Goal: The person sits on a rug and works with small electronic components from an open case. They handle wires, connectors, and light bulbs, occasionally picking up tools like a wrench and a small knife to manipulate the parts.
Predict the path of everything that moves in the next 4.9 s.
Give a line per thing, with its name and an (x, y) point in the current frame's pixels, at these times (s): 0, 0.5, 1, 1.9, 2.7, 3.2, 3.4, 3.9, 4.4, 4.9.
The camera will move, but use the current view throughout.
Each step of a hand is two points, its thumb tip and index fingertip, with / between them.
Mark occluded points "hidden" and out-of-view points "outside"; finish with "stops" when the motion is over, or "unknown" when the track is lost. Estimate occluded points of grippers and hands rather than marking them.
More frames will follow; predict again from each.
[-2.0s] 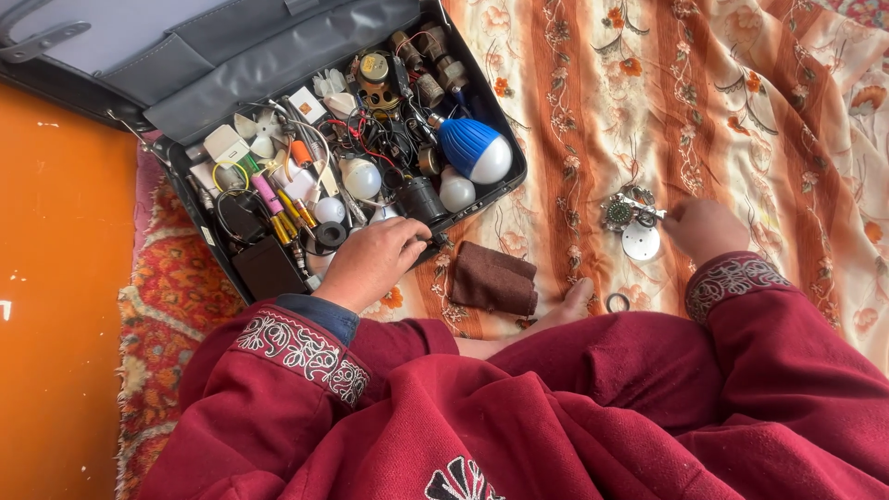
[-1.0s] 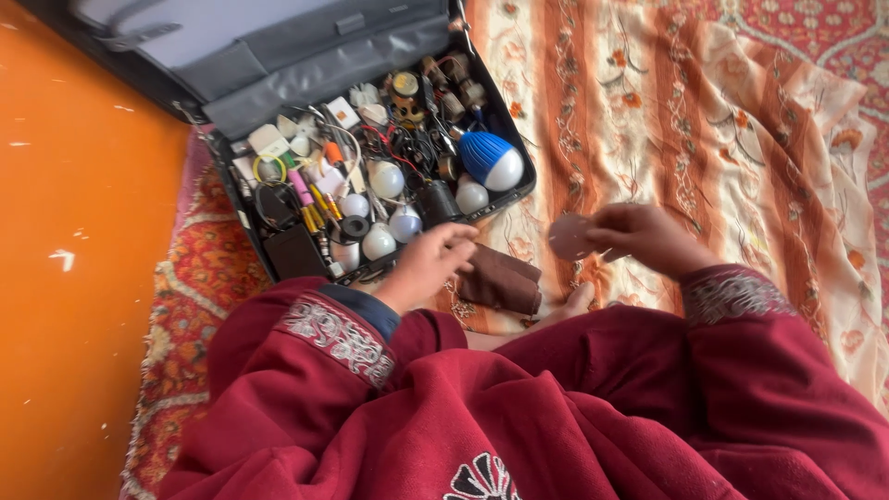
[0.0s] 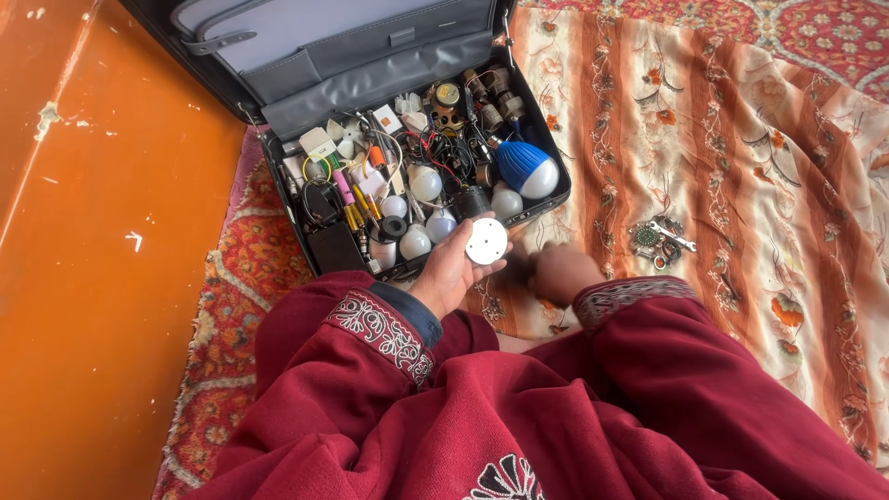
round silver-white disc with holes: (486, 240) (492, 244) (500, 247) (496, 241) (488, 258) (485, 249) (484, 244) (488, 247) (476, 243) (478, 241)
folded brown cloth: (517, 267) (510, 247) (532, 230) (544, 210) (524, 223) (499, 228) (492, 258) (513, 222) (497, 273) (488, 252)
left hand: (472, 217)/(491, 211) (476, 216)/(503, 218) (477, 217)/(504, 218) (474, 213)/(498, 212) (504, 227)/(491, 234) (471, 208)/(492, 202) (470, 208)/(503, 206) (468, 203)/(509, 206) (450, 205)/(494, 205) (469, 213)/(514, 218)
right hand: (526, 282)/(542, 266) (511, 269)/(516, 238) (537, 242)/(537, 205) (546, 228)/(548, 181) (526, 241)/(535, 218) (493, 243)/(496, 221) (487, 261)/(484, 247) (512, 227)/(503, 211) (499, 276)/(491, 267) (487, 268)/(479, 250)

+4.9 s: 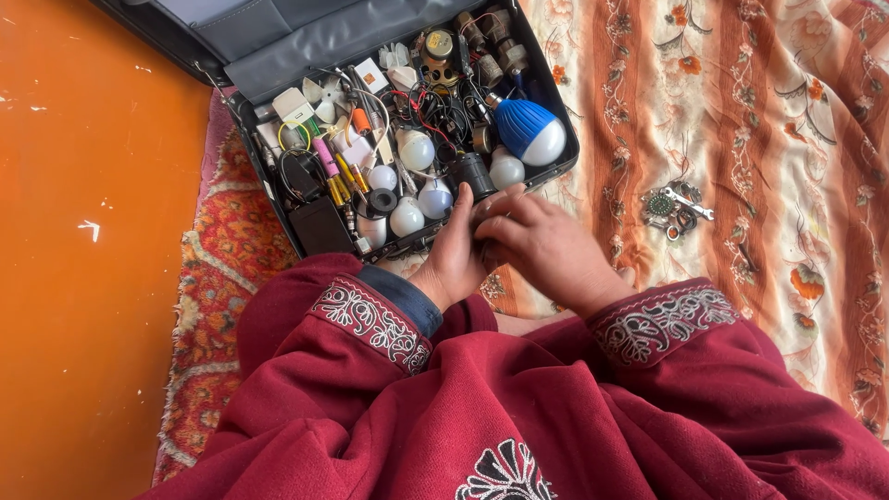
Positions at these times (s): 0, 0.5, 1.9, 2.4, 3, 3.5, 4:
round silver-white disc with holes: (476, 218) (478, 217) (507, 166) (517, 77) (543, 83) (543, 98) (542, 113)
folded brown cloth: (488, 231) (501, 240) (554, 279) stops
left hand: (466, 187)/(516, 190) (441, 171)/(494, 168) (482, 174)/(496, 166) (505, 197)/(518, 198) (512, 210)/(524, 208) (511, 211)/(524, 210) (500, 207)/(515, 209)
right hand: (486, 251)/(477, 232) (506, 244)/(503, 233) (516, 171)/(528, 173) (530, 73)/(530, 71) (551, 78)/(559, 66) (548, 100)/(545, 100) (679, 173)/(672, 178)

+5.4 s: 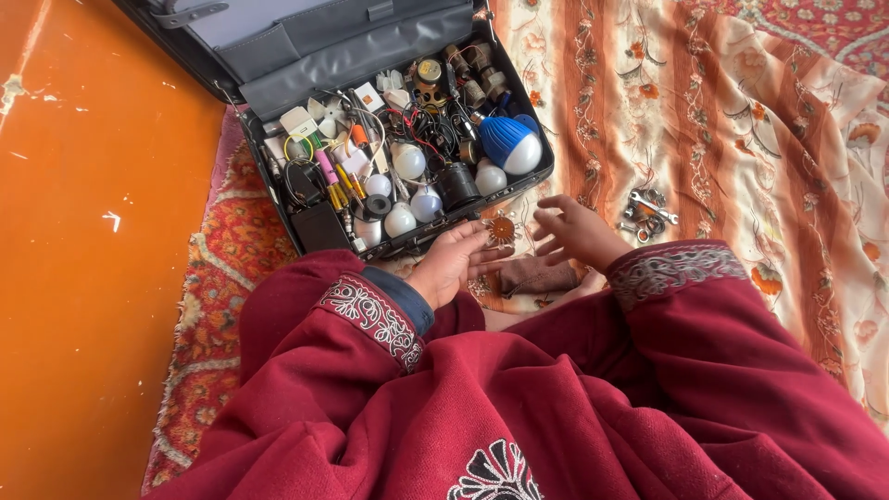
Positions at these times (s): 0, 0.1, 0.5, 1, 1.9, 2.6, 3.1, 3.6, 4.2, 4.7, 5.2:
folded brown cloth: (538, 276) (538, 276) (513, 268) (517, 247) (508, 251) (522, 255) (526, 274) (515, 258) (528, 242) (524, 257) (519, 242)
small round green-and-brown LED circuit board: (501, 229) (494, 224) (484, 210) (485, 237) hidden (492, 236) (483, 224) (487, 222) (492, 221) (490, 216) (485, 222)
left hand: (490, 233)/(491, 228) (484, 227)/(486, 225) (469, 207)/(470, 212) (483, 220)/(492, 218) (485, 225)/(496, 222) (481, 224)/(491, 220) (469, 211)/(479, 208) (479, 211)/(492, 214) (475, 211)/(483, 205) (479, 215)/(485, 197) (481, 218)/(490, 203)
right hand: (533, 212)/(543, 206) (530, 254)/(536, 219) (524, 284)/(514, 254) (495, 236)/(505, 197) (499, 245)/(489, 227) (501, 232)/(498, 213) (517, 268)/(512, 247) (493, 243)/(497, 222) (507, 222)/(515, 198) (507, 249)/(504, 225) (502, 232)/(491, 219)

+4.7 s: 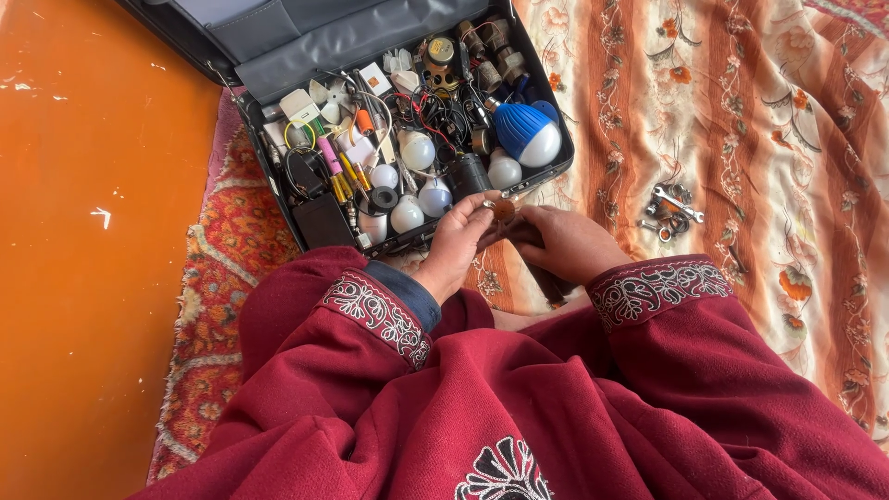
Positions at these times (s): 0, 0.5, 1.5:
folded brown cloth: (539, 258) (535, 246) (560, 229)
small round green-and-brown LED circuit board: (503, 210) (498, 216) (500, 228)
left hand: (492, 212)/(499, 192) (495, 214)/(505, 198) (507, 243)/(495, 193)
right hand: (521, 250)/(519, 223) (518, 233)/(506, 219) (549, 212)/(543, 196)

